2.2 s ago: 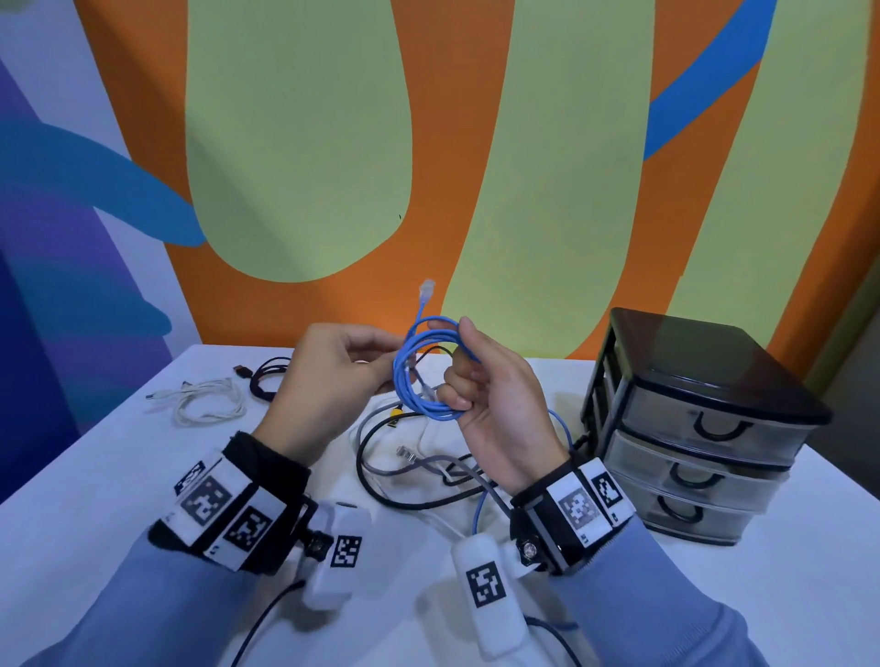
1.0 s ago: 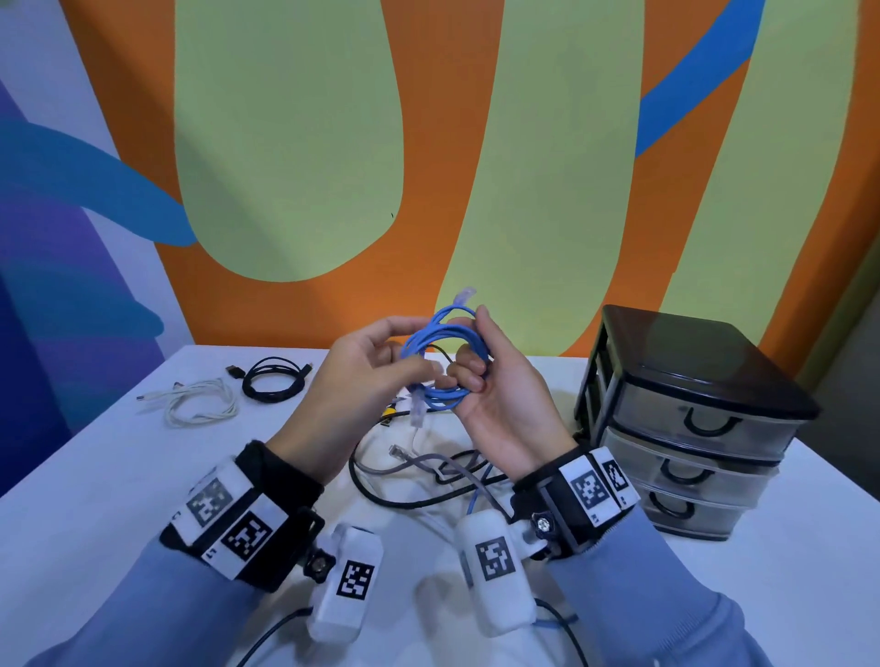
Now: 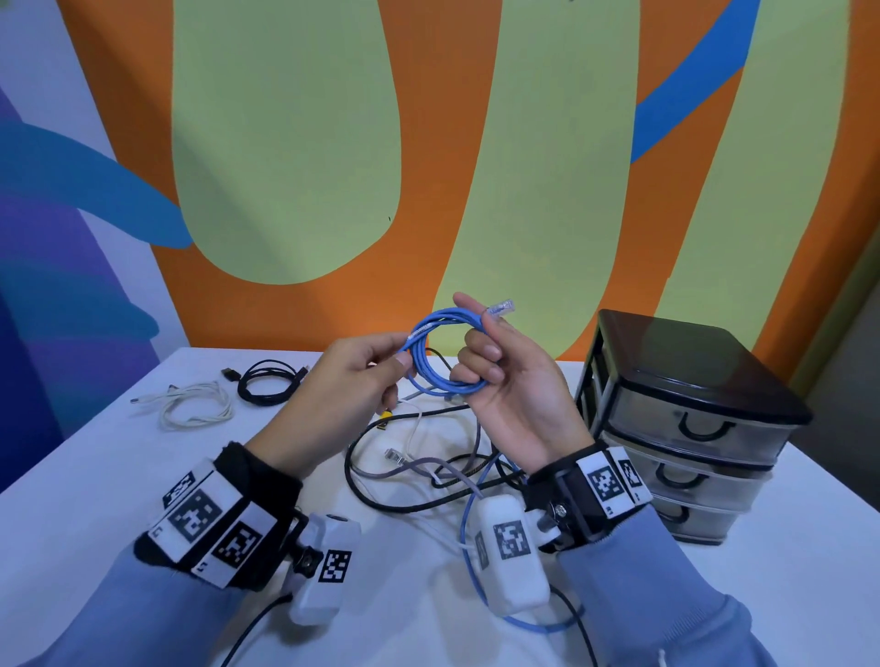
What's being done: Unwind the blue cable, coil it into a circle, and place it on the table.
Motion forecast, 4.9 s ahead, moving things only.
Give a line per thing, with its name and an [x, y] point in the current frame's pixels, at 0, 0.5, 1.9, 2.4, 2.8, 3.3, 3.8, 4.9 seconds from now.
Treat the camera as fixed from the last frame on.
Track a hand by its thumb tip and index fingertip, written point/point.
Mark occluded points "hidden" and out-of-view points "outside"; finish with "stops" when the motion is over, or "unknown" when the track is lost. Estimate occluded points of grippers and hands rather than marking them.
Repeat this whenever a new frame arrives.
blue network cable: [448, 352] [440, 354] [450, 363] [447, 370] [423, 378] [445, 379] [456, 365] [438, 386]
left hand: [402, 354]/[431, 344] [395, 344]/[424, 339] [415, 342]/[415, 336] [418, 343]/[421, 330] [418, 355]/[418, 341] [407, 363]/[405, 354] [407, 340]/[412, 338] [419, 346]/[422, 349]
right hand: [484, 318]/[454, 303] [475, 320]/[452, 305] [477, 313]/[434, 316] [462, 322]/[432, 318] [451, 338]/[422, 328] [454, 327]/[458, 344] [484, 310]/[487, 334] [454, 331]/[447, 337]

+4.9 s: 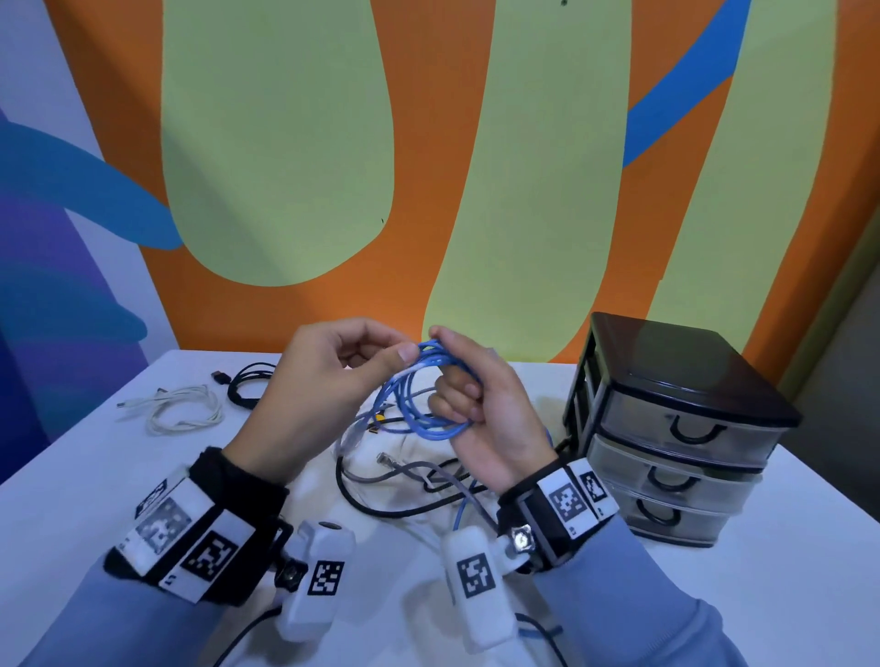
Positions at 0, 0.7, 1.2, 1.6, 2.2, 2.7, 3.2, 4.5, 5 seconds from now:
blue network cable: [429, 389] [426, 388] [436, 389] [413, 401] [412, 405] [434, 393] [453, 378] [401, 358] [397, 367]
left hand: [411, 349]/[413, 352] [424, 373]/[400, 368] [444, 366]/[453, 354] [427, 345]/[409, 310] [435, 354]/[449, 362] [429, 377]/[442, 345] [397, 350]/[406, 353] [400, 309]/[396, 349] [395, 319]/[387, 358]
right hand: [446, 334]/[439, 340] [445, 330]/[419, 339] [389, 383]/[383, 391] [430, 336]/[415, 348] [439, 326]/[430, 352] [458, 321]/[454, 348] [471, 321]/[456, 326] [415, 356]/[425, 298] [416, 360]/[410, 324]

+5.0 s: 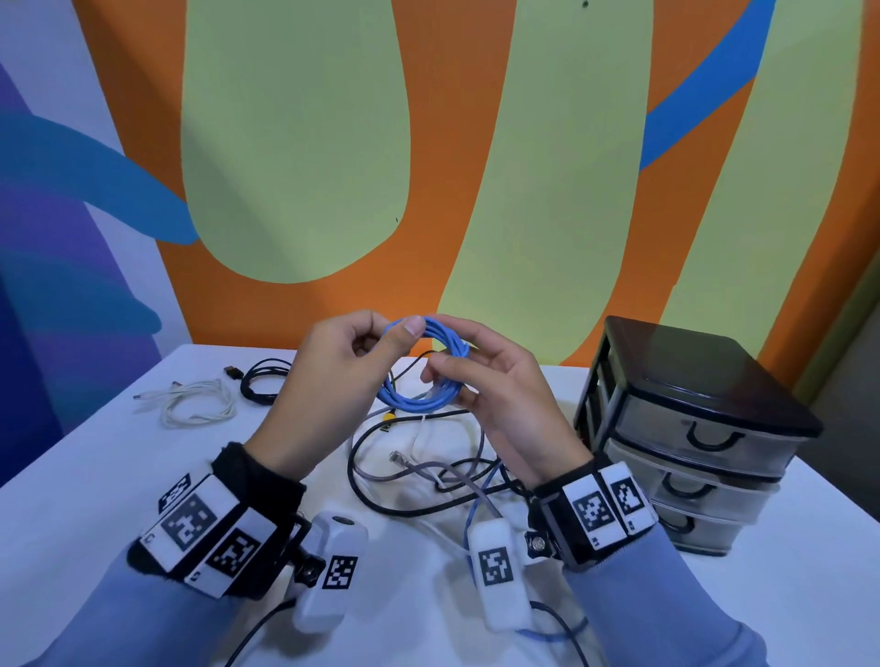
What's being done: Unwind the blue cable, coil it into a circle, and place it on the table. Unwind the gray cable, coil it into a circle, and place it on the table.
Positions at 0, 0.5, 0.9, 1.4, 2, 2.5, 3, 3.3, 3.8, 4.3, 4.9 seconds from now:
blue network cable: [421, 366] [387, 362] [227, 364] [238, 416] stops
gray network cable: [424, 466] [424, 466] [382, 487] [406, 468] [465, 404] [462, 411] [414, 314] [377, 264] [431, 254] [418, 263] [429, 336]
long black cable with yellow plugs: [413, 473] [413, 473] [413, 473] [413, 473] [413, 473] [413, 473] [413, 473] [413, 473] [413, 473] [413, 473] [397, 485]
thin white cable: [418, 440] [418, 440] [418, 440] [432, 423] [473, 385] [463, 362] [433, 387] [431, 413] [440, 416] [440, 416] [391, 496]
left hand: [413, 318]/[405, 357] [378, 338]/[373, 342] [214, 354]/[198, 365] [237, 369]/[221, 367] [442, 385]/[441, 384] [423, 377]/[423, 379] [391, 375]/[389, 370] [290, 254]/[310, 272] [362, 258]/[367, 265] [347, 274]/[359, 271] [394, 324]/[408, 296]
right hand: [433, 360]/[427, 323] [422, 363]/[423, 347] [418, 482]/[412, 472] [424, 411]/[427, 406] [473, 339]/[463, 328] [510, 322]/[498, 325] [474, 382]/[460, 376] [459, 398]/[443, 327] [528, 309]/[515, 324] [463, 349]/[449, 339] [392, 430]/[384, 413]

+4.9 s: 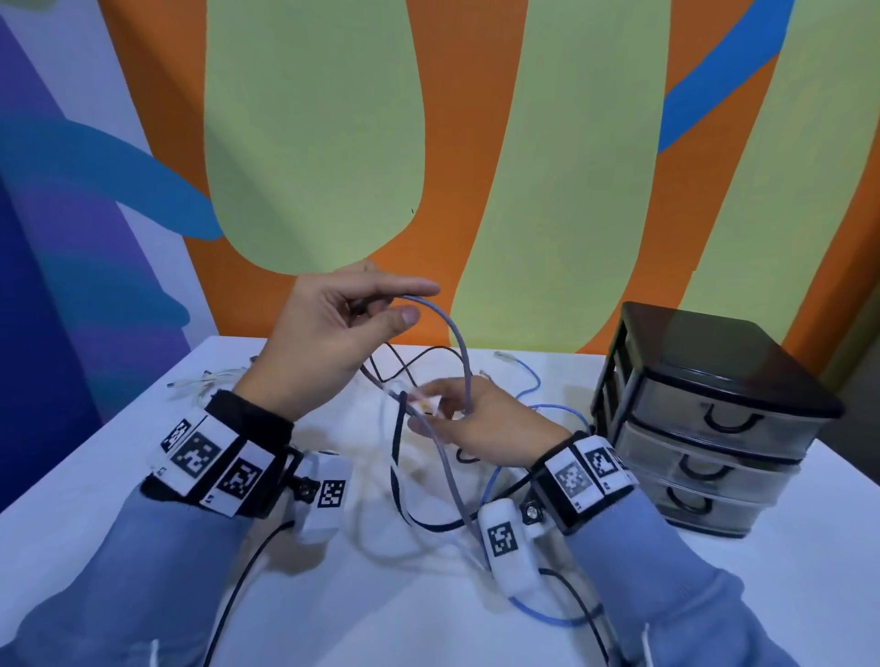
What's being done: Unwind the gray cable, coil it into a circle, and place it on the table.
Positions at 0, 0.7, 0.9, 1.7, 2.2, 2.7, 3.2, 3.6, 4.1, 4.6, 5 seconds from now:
gray network cable: [447, 320] [464, 298] [462, 230] [454, 339] [403, 290] [326, 194] [302, 112] [374, 2] [338, 153] [405, 286] [389, 215]
long black cable with yellow plugs: [419, 461] [488, 572] stops
thin white cable: [413, 474] [552, 328] [551, 511] stops
left hand: [413, 310]/[426, 283] [340, 316]/[327, 336] [357, 266]/[357, 298] [396, 397]/[380, 424] [351, 176]/[349, 232] outside outside outside outside/[41, 156] [288, 368]/[286, 400] [384, 319]/[285, 161]
right hand: [412, 414]/[404, 398] [587, 303]/[564, 315] [516, 341]/[551, 278] [506, 331]/[527, 304] [473, 419]/[461, 416] [461, 399]/[473, 391] [531, 384]/[529, 361] [439, 334]/[435, 343] [546, 262]/[545, 306] [560, 240]/[563, 285] [491, 294]/[523, 357]

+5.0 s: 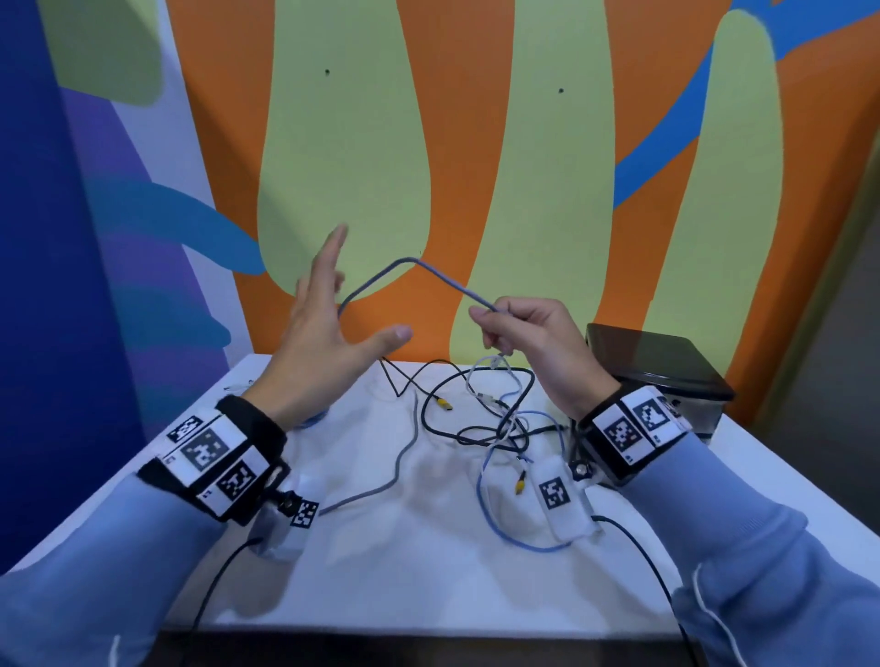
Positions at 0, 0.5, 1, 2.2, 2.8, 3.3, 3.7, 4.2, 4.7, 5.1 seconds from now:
gray network cable: [413, 261] [478, 379] [472, 320] [462, 293] [474, 347] [424, 335] [455, 330] [492, 350] [446, 345] [460, 341]
left hand: [408, 326]/[349, 229] [458, 394]/[431, 403] [452, 313]/[447, 326] [405, 311]/[421, 297] [466, 390]/[459, 396] [435, 345]/[415, 343] [413, 305]/[418, 314] [484, 396]/[485, 399] [424, 331]/[418, 326] [421, 305]/[431, 281]
right hand: [476, 311]/[497, 350] [520, 315]/[518, 355] [492, 331]/[501, 346] [492, 319]/[464, 307] [483, 288]/[470, 274] [436, 332]/[418, 346] [468, 313]/[431, 323] [494, 308]/[464, 330] [451, 339]/[433, 361] [482, 308]/[488, 344]

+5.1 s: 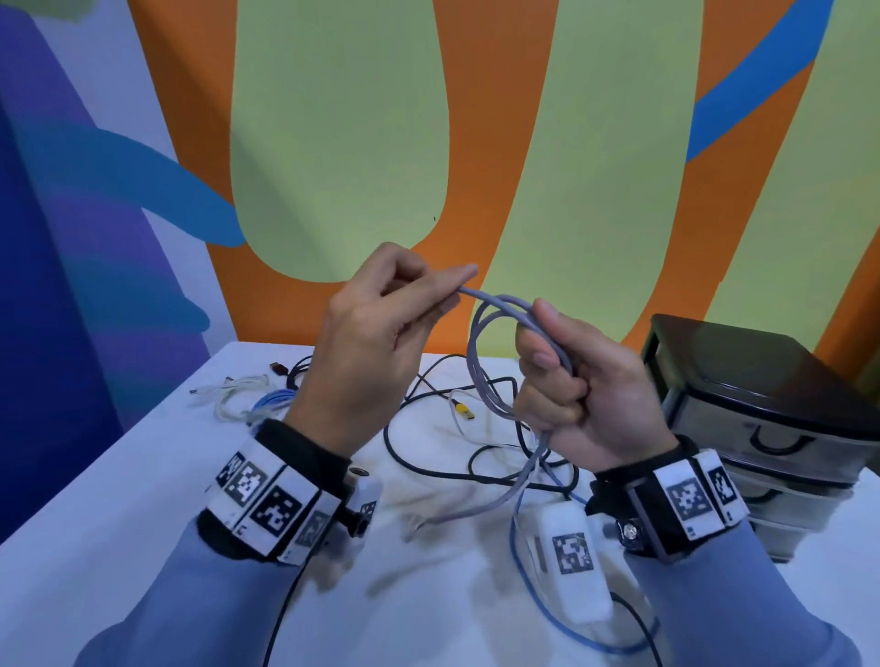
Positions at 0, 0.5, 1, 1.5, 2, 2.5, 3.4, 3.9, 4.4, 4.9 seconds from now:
gray network cable: [502, 351] [471, 364] [467, 368] [501, 367] [506, 355] [530, 335] [487, 346] [479, 356] [481, 347] [517, 346]
left hand: [443, 293]/[458, 259] [449, 335]/[462, 325] [462, 375]/[467, 352] [477, 339]/[480, 339] [423, 322]/[439, 309] [397, 287]/[394, 275] [466, 352]/[463, 318] [490, 378]/[486, 391] [456, 327]/[466, 349] [440, 301]/[452, 317]
right hand: [540, 304]/[550, 360] [511, 313]/[521, 357] [501, 321]/[500, 358] [532, 316]/[521, 350] [544, 307]/[538, 346] [569, 305]/[561, 326] [535, 307]/[530, 360] [516, 321]/[509, 370] [516, 328]/[502, 359] [557, 324]/[560, 336]

